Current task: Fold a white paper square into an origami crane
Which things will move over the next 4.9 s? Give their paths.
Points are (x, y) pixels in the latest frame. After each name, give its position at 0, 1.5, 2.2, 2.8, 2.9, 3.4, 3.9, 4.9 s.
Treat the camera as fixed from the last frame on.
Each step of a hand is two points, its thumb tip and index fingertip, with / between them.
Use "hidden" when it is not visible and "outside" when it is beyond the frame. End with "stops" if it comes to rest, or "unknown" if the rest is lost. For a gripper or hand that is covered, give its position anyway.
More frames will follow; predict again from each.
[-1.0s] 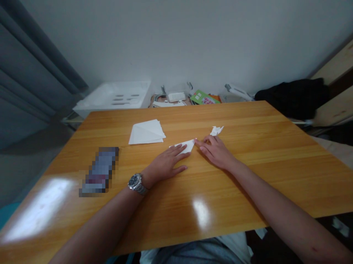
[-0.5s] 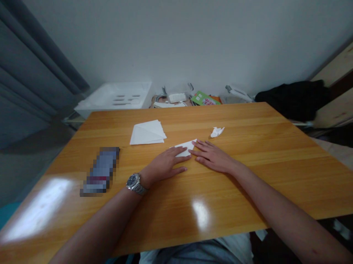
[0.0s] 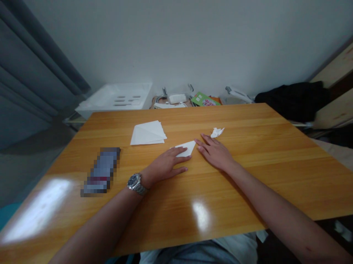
partly folded white paper: (186, 148) (186, 148) (187, 148) (187, 148) (187, 148) (181, 145) (180, 143) (187, 153)
left hand: (187, 170)/(191, 158) (188, 166)/(192, 156) (188, 168)/(191, 159) (189, 169)/(190, 157) (190, 169)/(190, 155) (188, 163)/(189, 151) (187, 161)/(187, 151) (188, 165)/(187, 155)
right hand: (199, 147)/(196, 140) (197, 160)/(190, 151) (199, 148)/(197, 139) (200, 147)/(197, 139) (201, 146)/(197, 140) (201, 153)/(196, 149) (199, 166)/(193, 156) (198, 160)/(192, 152)

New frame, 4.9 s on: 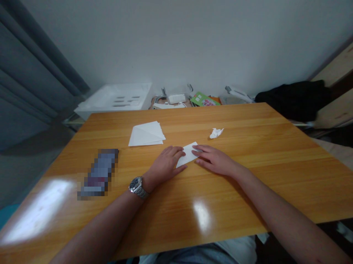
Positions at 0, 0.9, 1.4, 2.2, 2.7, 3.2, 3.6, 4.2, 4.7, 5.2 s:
partly folded white paper: (186, 154) (187, 154) (188, 154) (192, 149) (193, 154) (191, 154) stops
left hand: (187, 166)/(186, 156) (183, 163)/(185, 157) (184, 164)/(186, 155) (181, 154)/(185, 142) (186, 167)/(191, 159) (185, 164)/(188, 159) (185, 163)/(186, 159) (186, 162)/(185, 158) (187, 162)/(184, 159) (188, 165)/(188, 161)
right hand: (197, 162)/(191, 153) (201, 159)/(194, 156) (199, 157)/(195, 157) (201, 150)/(200, 149) (201, 151)/(198, 149) (199, 158)/(195, 151) (200, 163)/(195, 158) (198, 160)/(197, 162) (198, 165)/(198, 161) (200, 157)/(197, 155)

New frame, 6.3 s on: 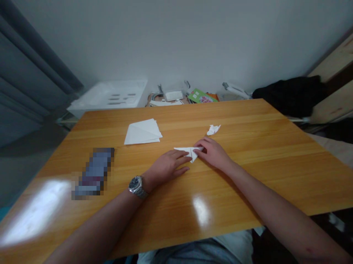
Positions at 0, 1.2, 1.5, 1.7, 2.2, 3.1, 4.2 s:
partly folded white paper: (189, 153) (188, 152) (188, 153) (188, 152) (188, 153) (189, 152) (184, 147)
right hand: (195, 150)/(195, 149) (194, 149)/(195, 148) (194, 149)/(195, 148) (194, 149)/(195, 148) (194, 149)/(195, 148) (194, 148)/(194, 148) (196, 157)/(188, 153)

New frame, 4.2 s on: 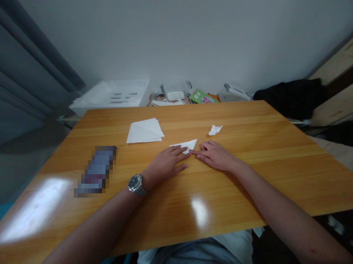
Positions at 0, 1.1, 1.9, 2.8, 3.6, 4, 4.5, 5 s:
partly folded white paper: (185, 147) (186, 146) (183, 147) (185, 146) (188, 150) (189, 152) (191, 154) (191, 154)
left hand: (188, 166)/(191, 154) (187, 167)/(191, 155) (186, 166)/(189, 154) (185, 166)/(192, 158) (183, 161)/(187, 153) (186, 165)/(189, 156) (188, 172)/(191, 164) (189, 171)/(191, 166)
right hand: (197, 157)/(189, 152) (201, 150)/(195, 146) (201, 151)/(195, 148) (195, 154)/(187, 147) (195, 154)/(189, 147) (196, 149)/(195, 148) (196, 149)/(197, 151) (196, 149)/(198, 150)

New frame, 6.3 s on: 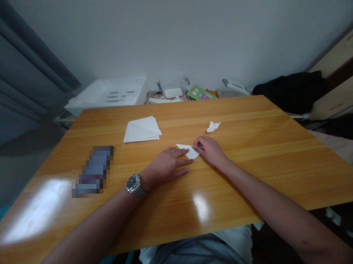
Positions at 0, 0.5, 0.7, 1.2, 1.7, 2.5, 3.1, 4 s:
left hand: (188, 171)/(193, 162) (191, 170)/(194, 162) (189, 170)/(193, 159) (188, 170)/(193, 158) (189, 171)/(192, 159) (190, 171)/(194, 155) stops
right hand: (194, 146)/(196, 148) (194, 146)/(195, 147) (196, 143)/(194, 140) (201, 156)/(195, 156) (207, 145)/(200, 139) (203, 142)/(203, 143) (202, 156)/(192, 146) (211, 147)/(206, 138)

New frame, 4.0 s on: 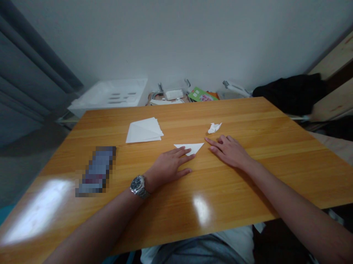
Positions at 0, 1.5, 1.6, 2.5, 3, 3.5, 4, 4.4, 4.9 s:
left hand: (191, 172)/(195, 156) (191, 171)/(196, 157) (191, 171)/(195, 157) (186, 166)/(191, 161) (189, 171)/(193, 160) (188, 171)/(193, 161) (188, 170)/(193, 161) (188, 167)/(190, 160) (183, 159)/(185, 150)
right hand: (212, 148)/(207, 139) (204, 155)/(197, 147) (202, 158)/(195, 150) stops

